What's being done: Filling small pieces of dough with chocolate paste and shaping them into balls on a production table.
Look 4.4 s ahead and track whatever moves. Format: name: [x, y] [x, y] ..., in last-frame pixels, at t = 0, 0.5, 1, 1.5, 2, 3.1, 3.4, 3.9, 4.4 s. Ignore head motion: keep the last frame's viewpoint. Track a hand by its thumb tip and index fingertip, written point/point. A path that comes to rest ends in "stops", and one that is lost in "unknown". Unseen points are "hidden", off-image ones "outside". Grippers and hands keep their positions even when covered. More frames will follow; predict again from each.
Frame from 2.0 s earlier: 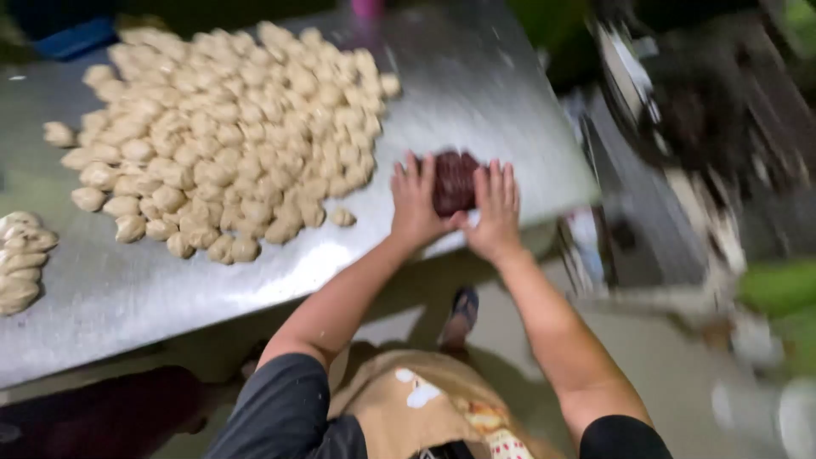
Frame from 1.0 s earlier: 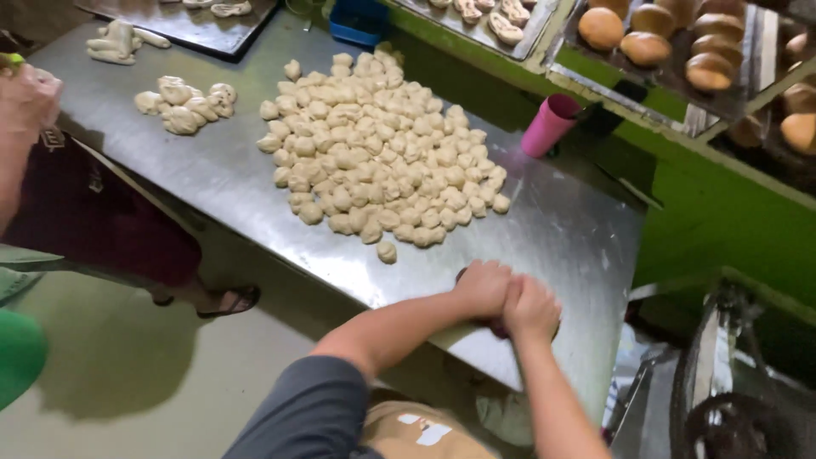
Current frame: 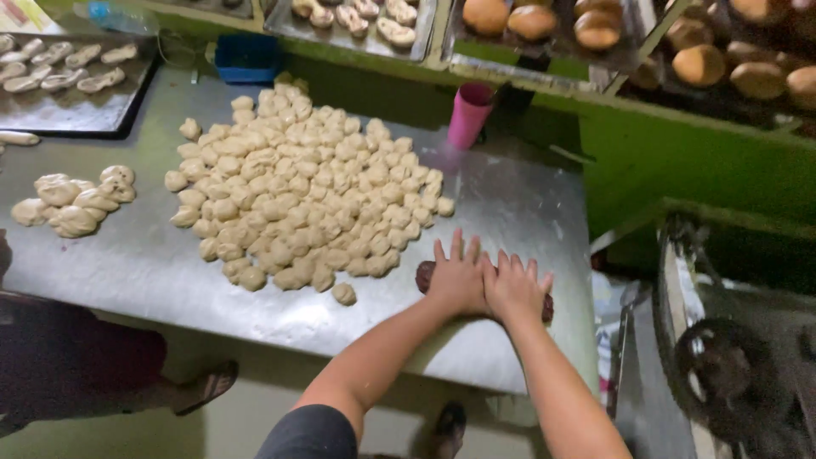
dark chocolate paste log: [486, 291] [510, 321] [486, 264] [477, 328] [477, 328] [473, 282] [476, 292] [468, 274] [452, 314]
left hand: [496, 309]/[484, 253] [542, 355]/[533, 307] [521, 269]/[500, 216] [503, 359]/[499, 300] [482, 382]/[491, 321] [549, 257]/[518, 224] [536, 306]/[521, 271] [505, 265]/[475, 227] [416, 339]/[417, 279]
right hand: [479, 261]/[499, 254] [527, 356]/[526, 324] [505, 227]/[527, 204] [489, 331]/[502, 303] [499, 349]/[517, 320] [542, 240]/[570, 217] [526, 306]/[540, 279] [504, 259]/[520, 235] [485, 357]/[503, 310]

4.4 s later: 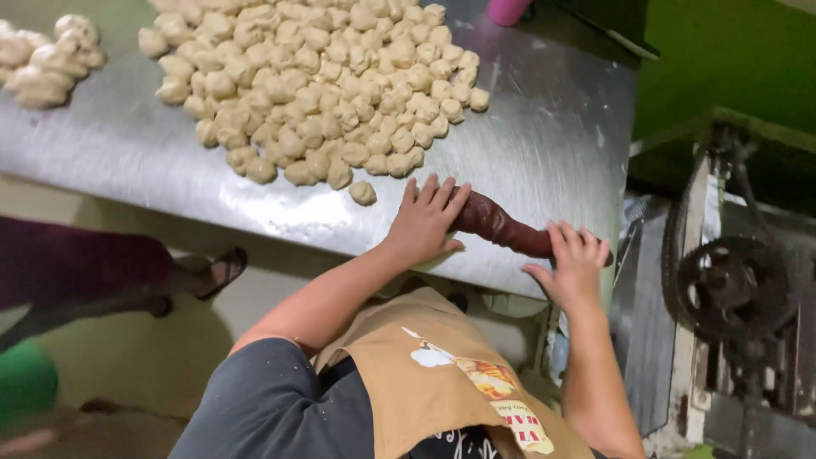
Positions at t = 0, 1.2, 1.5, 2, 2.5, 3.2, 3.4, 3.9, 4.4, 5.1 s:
dark chocolate paste log: [497, 224] [347, 223] [349, 225] [344, 224] stops
small pale dough piece: [362, 193] [362, 193] [384, 195] [429, 201] [480, 221] [514, 258] [514, 255] [504, 249] [463, 175] [463, 175]
left hand: [461, 248]/[468, 186] [349, 217]/[332, 196] [366, 190]/[362, 191] [427, 203]/[432, 194] [475, 232]/[483, 212] [520, 258]/[521, 255] [520, 262]/[517, 255] [497, 247]/[499, 240] [404, 163]/[392, 166] [495, 243]/[497, 233]
right hand: [523, 267]/[550, 222] [442, 246]/[445, 205] [458, 235]/[469, 213] [504, 221]/[510, 214] [483, 215]/[481, 209] [522, 258]/[524, 257] [530, 270]/[533, 260] [521, 256]/[525, 237] [471, 213]/[471, 206] [496, 254]/[489, 222]

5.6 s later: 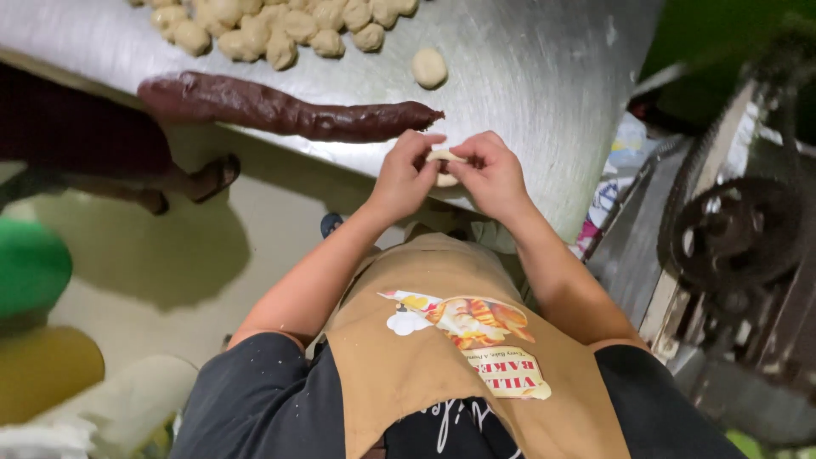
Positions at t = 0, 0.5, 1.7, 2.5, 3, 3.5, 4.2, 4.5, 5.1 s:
small pale dough piece: [445, 163] [448, 174] [400, 78] [394, 74] stops
small pale dough piece: hidden hidden hidden [475, 114] [378, 50] [462, 152] [471, 176] [464, 168] [467, 165]
small pale dough piece: hidden hidden hidden hidden [547, 80] [566, 72] stops
left hand: [436, 163]/[444, 140] [435, 167]/[440, 163] [403, 88]/[395, 65] [457, 106]/[475, 84] [377, 60]/[368, 28] [453, 159]/[466, 130] [470, 184]/[479, 162] [466, 173]/[465, 167] [482, 168]/[460, 143]
right hand: [449, 164]/[452, 148] [445, 163]/[446, 158] [414, 118]/[414, 100] [475, 97]/[478, 95] [548, 80]/[543, 62] [479, 168]/[474, 138] [476, 179]/[480, 160] [480, 171]/[477, 168] [482, 122]/[477, 113]

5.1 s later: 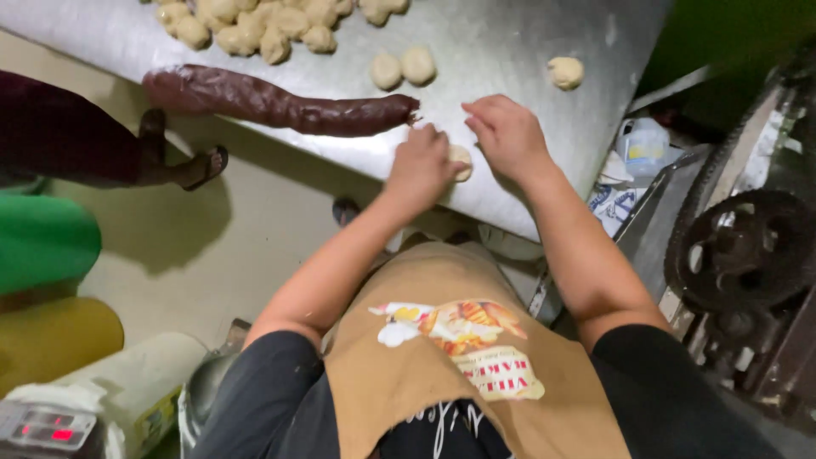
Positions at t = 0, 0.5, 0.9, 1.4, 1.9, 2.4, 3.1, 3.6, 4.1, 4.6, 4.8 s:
dark chocolate paste log: [281, 108] [276, 106] [270, 105] [270, 105] [270, 105] [270, 105] [270, 105] [270, 105] [270, 100] [264, 102] [264, 102]
small pale dough piece: [456, 163] [361, 68] [354, 71] stops
small pale dough piece: [565, 73] [565, 73] [565, 73] [506, 104] [442, 139] [421, 135] [458, 150] [463, 144] [323, 74] stops
small pale dough piece: hidden hidden hidden hidden hidden hidden hidden hidden [305, 29] [354, 43] [409, 73]
left hand: [465, 166]/[445, 141] [356, 88]/[345, 68] [451, 87]/[458, 57] [543, 45]/[536, 47] [440, 138]/[450, 130] [411, 125]/[416, 113] [435, 151]/[436, 145] [461, 144]/[451, 142] [315, 59]/[311, 42] [342, 39]/[348, 23] [374, 84]/[393, 54]
right hand: [466, 119]/[462, 110] [383, 94]/[388, 79] [504, 121]/[526, 108] [571, 167]/[574, 156] [476, 154]/[483, 109] [408, 172]/[425, 113] [468, 167]/[485, 150] [477, 96]/[471, 82] [375, 115]/[374, 91] [398, 105]/[414, 35] [413, 87]/[417, 81]

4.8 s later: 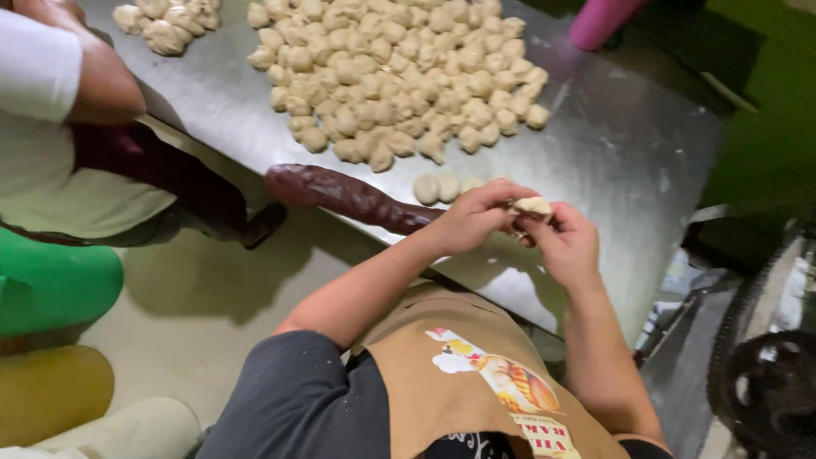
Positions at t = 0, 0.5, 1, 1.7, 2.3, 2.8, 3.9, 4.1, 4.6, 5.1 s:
dark chocolate paste log: [380, 208] [380, 208] [380, 208] [380, 208] [372, 199] [369, 198] stops
small pale dough piece: [530, 208] [511, 250] [504, 256] [508, 246] [465, 166] hidden [461, 159] stops
small pale dough piece: hidden hidden hidden hidden hidden [466, 136] [491, 260] [486, 251] [484, 243] [488, 259]
left hand: [512, 218]/[534, 198] [515, 262]/[521, 233] [497, 261]/[498, 245] [500, 248]/[508, 221] [469, 187]/[466, 161] [470, 141]/[465, 139] [489, 257]/[485, 255] [479, 256]/[478, 225] [473, 250]/[476, 236] [484, 264]/[482, 244]
right hand: [528, 217]/[531, 212] [517, 267]/[517, 237] [508, 268]/[520, 251] [530, 227]/[526, 216] [471, 231]/[475, 208] [500, 206]/[507, 203] [494, 256]/[495, 250] [499, 271]/[515, 247] [482, 265]/[491, 241] [462, 216]/[464, 200]

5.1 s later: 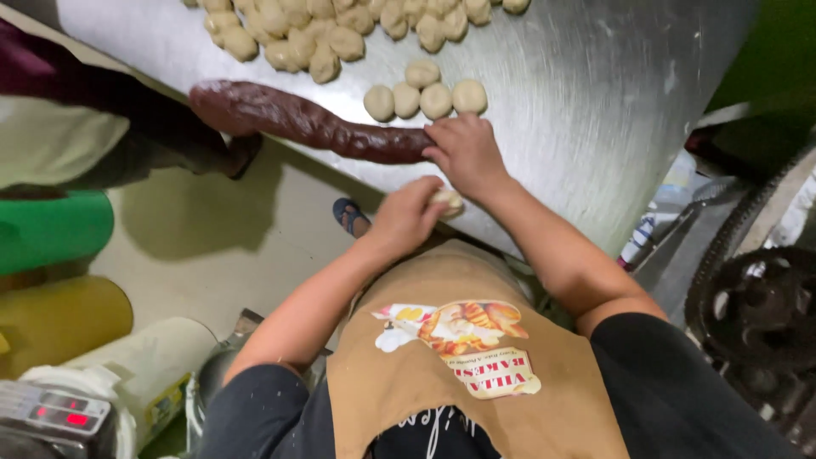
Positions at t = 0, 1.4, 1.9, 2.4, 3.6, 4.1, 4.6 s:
dark chocolate paste log: [316, 126] hidden hidden hidden [315, 129] [303, 125] [299, 121]
small pale dough piece: [446, 201] hidden hidden hidden [377, 70] stops
small pale dough piece: hidden [496, 163] [515, 190] [500, 206] [483, 230] [344, 96] [344, 96]
small pale dough piece: hidden hidden hidden hidden hidden [327, 37] [447, 108]
left hand: [444, 206]/[442, 183] [470, 149]/[479, 141] [518, 192]/[524, 178] [509, 216]/[512, 212] [471, 225]/[478, 210] [337, 78]/[338, 60] [433, 100]/[445, 86]
right hand: [420, 150]/[423, 130] [539, 233]/[557, 204] [527, 230]/[530, 204] [512, 221]/[511, 229] [488, 162]/[480, 149] [433, 131]/[438, 132] [487, 159]/[513, 114]

